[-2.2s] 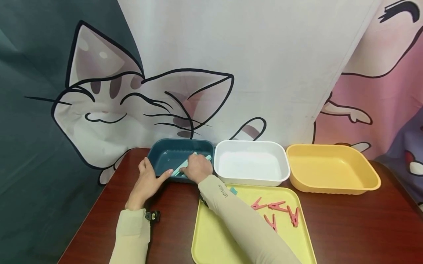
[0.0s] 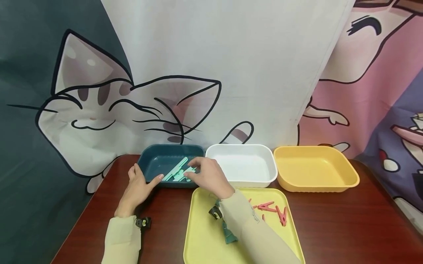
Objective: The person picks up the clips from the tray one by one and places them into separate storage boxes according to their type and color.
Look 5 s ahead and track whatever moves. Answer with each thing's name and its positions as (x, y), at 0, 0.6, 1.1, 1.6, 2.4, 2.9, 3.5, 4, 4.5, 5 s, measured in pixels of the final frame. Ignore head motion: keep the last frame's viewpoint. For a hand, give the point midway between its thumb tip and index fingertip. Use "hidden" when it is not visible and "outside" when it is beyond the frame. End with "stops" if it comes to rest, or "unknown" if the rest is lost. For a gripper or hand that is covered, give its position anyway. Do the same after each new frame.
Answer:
right hand: (185, 170) (197, 178) (209, 184) (221, 192) (226, 197) (227, 197) (219, 196) stops

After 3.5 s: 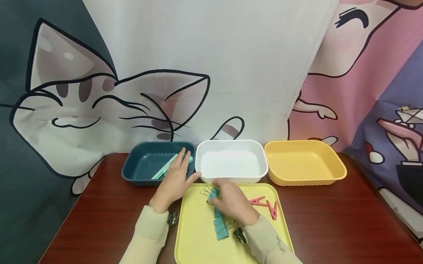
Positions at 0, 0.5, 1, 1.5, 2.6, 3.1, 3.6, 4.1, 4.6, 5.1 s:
small teal binder clips: (213, 195) (213, 195) (213, 196) (213, 195) (220, 184) (229, 173) (238, 166) (244, 163) (246, 165) (242, 167)
right hand: (210, 193) (209, 196) (209, 198) (211, 196) (219, 184) (228, 173) (238, 165) (245, 163) (245, 164) (242, 168)

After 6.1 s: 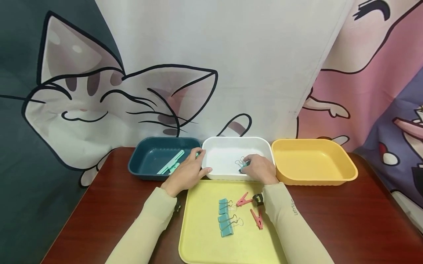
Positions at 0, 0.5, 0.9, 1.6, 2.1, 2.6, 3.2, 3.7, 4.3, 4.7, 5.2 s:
right hand: (245, 166) (243, 165) (242, 165) (238, 166) (228, 183) (222, 195) (220, 205) (221, 201) (221, 207) (222, 205) (223, 204)

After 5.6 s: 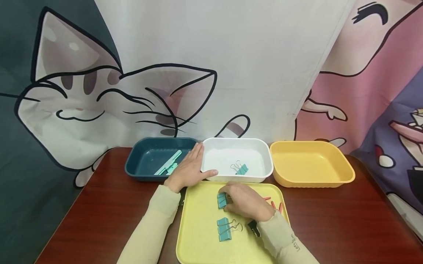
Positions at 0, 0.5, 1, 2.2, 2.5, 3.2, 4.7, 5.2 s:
medium teal binder clips: (222, 200) (223, 192) (226, 185) (240, 163) (243, 164) (246, 164) (247, 169) (247, 170)
right hand: (221, 203) (222, 193) (225, 187) (241, 166) (244, 166) stops

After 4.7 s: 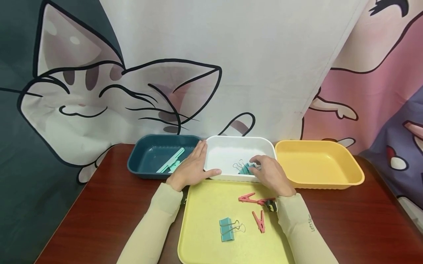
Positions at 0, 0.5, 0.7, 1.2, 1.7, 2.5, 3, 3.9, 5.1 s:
right hand: (251, 166) (251, 164) (251, 163) (251, 162) (249, 165) (233, 182) (225, 196) (219, 217) (226, 237)

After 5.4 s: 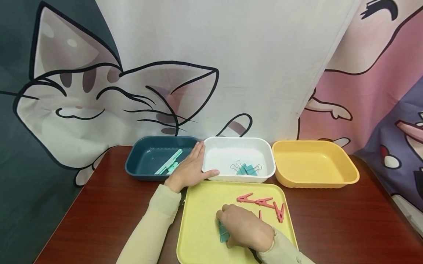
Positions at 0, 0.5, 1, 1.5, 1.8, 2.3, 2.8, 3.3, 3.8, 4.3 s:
large teal binder clips: (223, 231) (223, 226) (223, 218) (226, 204) (228, 193) (235, 174) (242, 166) (240, 164) (230, 161) (224, 160)
right hand: (226, 237) (228, 233) (225, 224) (225, 206) (226, 196) (233, 179) (239, 169) (237, 166) (228, 164) (222, 162)

